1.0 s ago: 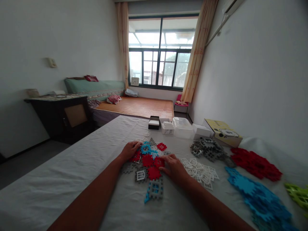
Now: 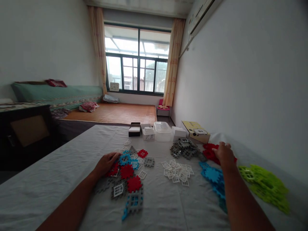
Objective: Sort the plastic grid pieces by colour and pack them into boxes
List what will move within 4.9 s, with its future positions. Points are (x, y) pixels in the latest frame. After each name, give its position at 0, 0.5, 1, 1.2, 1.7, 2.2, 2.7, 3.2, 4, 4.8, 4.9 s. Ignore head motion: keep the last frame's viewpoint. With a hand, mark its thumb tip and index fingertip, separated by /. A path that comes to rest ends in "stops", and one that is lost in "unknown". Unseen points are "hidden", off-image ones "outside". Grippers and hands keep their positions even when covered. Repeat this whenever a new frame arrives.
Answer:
solid red tile: (134, 184) (134, 184) (134, 184) (136, 181) (189, 164) hidden hidden hidden hidden hidden hidden
solid red tile: (127, 171) (127, 171) (127, 171) (127, 171) (127, 171) (127, 171) (127, 171) (137, 167) (157, 188) (217, 154) (209, 152)
right hand: (213, 146)/(219, 142) (149, 166)/(145, 159) (134, 193)/(131, 181) (137, 188)/(132, 177) (188, 159)/(185, 158) (222, 146)/(221, 146) (132, 179)/(128, 169) (138, 169)/(137, 165) (158, 195)/(157, 183) (216, 153)/(217, 149) (204, 148)/(205, 144)

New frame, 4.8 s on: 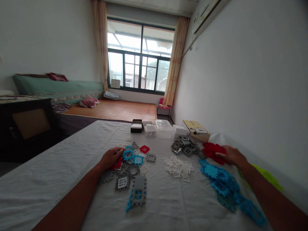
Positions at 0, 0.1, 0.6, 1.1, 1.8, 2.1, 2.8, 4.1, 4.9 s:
solid red tile: (218, 153) (210, 150) hidden hidden hidden hidden hidden hidden hidden
red tile with window grid: (144, 150) (144, 150) (144, 150) (155, 154) (225, 163) hidden hidden hidden hidden
red interlocking tile: (117, 163) (117, 163) (117, 163) (117, 163) (117, 163) (117, 163) (115, 166) (209, 149) hidden
left hand: (124, 150)/(126, 150) (124, 150)/(126, 151) (124, 150)/(126, 151) (124, 150)/(127, 151) (125, 150)/(126, 150) (125, 150)/(126, 150) (119, 143)/(125, 147) (121, 144)/(124, 148) (123, 146)/(126, 151)
right hand: (216, 151)/(218, 148) (206, 146)/(206, 142) (144, 153)/(144, 151) (159, 149)/(158, 154) (228, 160)/(224, 160) (223, 146)/(222, 145) (136, 156)/(134, 153) (205, 143)/(208, 139) (149, 169)/(147, 160)

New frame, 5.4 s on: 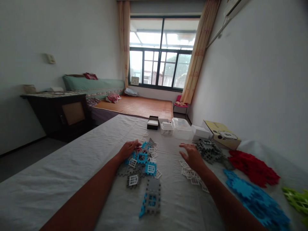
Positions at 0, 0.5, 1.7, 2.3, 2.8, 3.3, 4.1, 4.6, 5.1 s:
solid blue tile: (151, 168) (151, 168) (151, 168) (151, 168) (151, 168) (151, 168) (168, 173) (170, 182) (170, 167)
white arched window grid: (151, 168) (151, 168) (151, 168) (151, 168) (151, 168) (151, 168) (168, 173) (170, 182) (166, 175)
left hand: (139, 141)/(142, 146) (139, 142)/(142, 146) (140, 142)/(142, 146) (142, 143)/(143, 145) (142, 143)/(143, 146) (143, 144)/(144, 147) (144, 144)/(147, 147) (145, 145)/(147, 148) (145, 146)/(148, 149)
right hand: (181, 152)/(179, 147) (158, 166)/(154, 165) (176, 163)/(176, 159) (230, 178)/(225, 172) (244, 211)/(232, 197) (188, 176)/(186, 167) (168, 181)/(166, 167) (169, 177)/(162, 176) (178, 172)/(168, 160)

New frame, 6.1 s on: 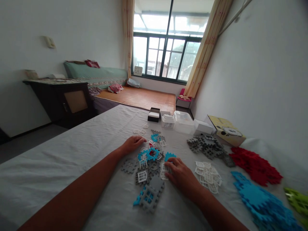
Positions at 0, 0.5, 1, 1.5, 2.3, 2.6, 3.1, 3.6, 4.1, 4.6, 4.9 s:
white arched window grid: (165, 168) (167, 171) (176, 182) (172, 177) hidden hidden hidden hidden hidden hidden hidden
white square window grid: (164, 175) (164, 175) (164, 175) (164, 175) (175, 180) (181, 175) hidden hidden hidden hidden hidden
solid grey tile: (141, 178) (141, 178) (141, 178) (141, 178) (141, 178) (141, 178) (141, 178) (151, 173) (158, 169) (164, 165) (166, 170)
right hand: (167, 173)/(164, 166) (169, 177)/(165, 167) (184, 161)/(187, 165) (168, 183)/(166, 178) (176, 186)/(173, 178) (177, 180)/(175, 176) (151, 184)/(144, 174) (152, 177)/(149, 175) (152, 182)/(150, 175) (171, 154)/(171, 161) (171, 156)/(171, 165)

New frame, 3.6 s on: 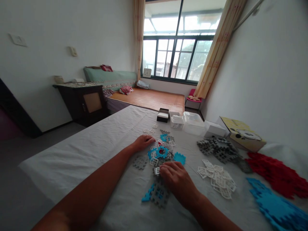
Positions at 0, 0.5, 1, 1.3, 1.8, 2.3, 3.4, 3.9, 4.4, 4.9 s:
solid blue tile: (180, 158) (180, 158) (180, 158) (180, 158) (177, 157) hidden (180, 151) (171, 152) stops
solid grey tile: (159, 170) (167, 166) (174, 161) (176, 166) (175, 161) (173, 157) hidden hidden hidden hidden
joined grey and blue tiles: (158, 194) (158, 194) (158, 194) (158, 194) (157, 196) (155, 145) (156, 152) (156, 156) stops
blue open frame tile: (162, 152) (162, 152) (162, 152) (162, 152) (162, 152) (165, 135) (161, 143) stops
left hand: (155, 139)/(155, 143) (154, 140)/(155, 143) (155, 140)/(153, 145) (156, 139)/(157, 141) (165, 223)/(180, 220) (158, 152)/(162, 151) (170, 130)/(170, 131) (156, 162)/(161, 146) (152, 131)/(154, 132) (151, 130)/(154, 133)
right hand: (162, 174)/(159, 172) (162, 178)/(160, 172) (181, 153)/(180, 161) (180, 155)/(180, 164) (177, 162)/(171, 159) (181, 159)/(176, 152) (186, 156)/(179, 149) (175, 157)/(171, 150) (183, 150)/(180, 151) (180, 147)/(177, 142)

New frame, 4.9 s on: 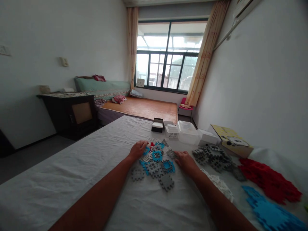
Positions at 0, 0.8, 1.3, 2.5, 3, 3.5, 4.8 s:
solid blue tile: (168, 166) (168, 166) (164, 165) (164, 164) (164, 164) (162, 166) (159, 165)
blue open frame tile: (157, 156) (149, 151) (144, 148) (136, 144) stops
left hand: (147, 142)/(150, 144) (153, 154)/(159, 155) (146, 149)/(149, 145) (159, 159)/(161, 153) (151, 147)/(154, 145) (151, 150)/(155, 150) (145, 147)/(150, 147)
right hand: (177, 159)/(173, 153) (179, 160)/(175, 161) (169, 166)/(164, 161) (172, 162)/(168, 157) (164, 167)/(162, 160) (159, 169)/(160, 165) (163, 162)/(157, 156)

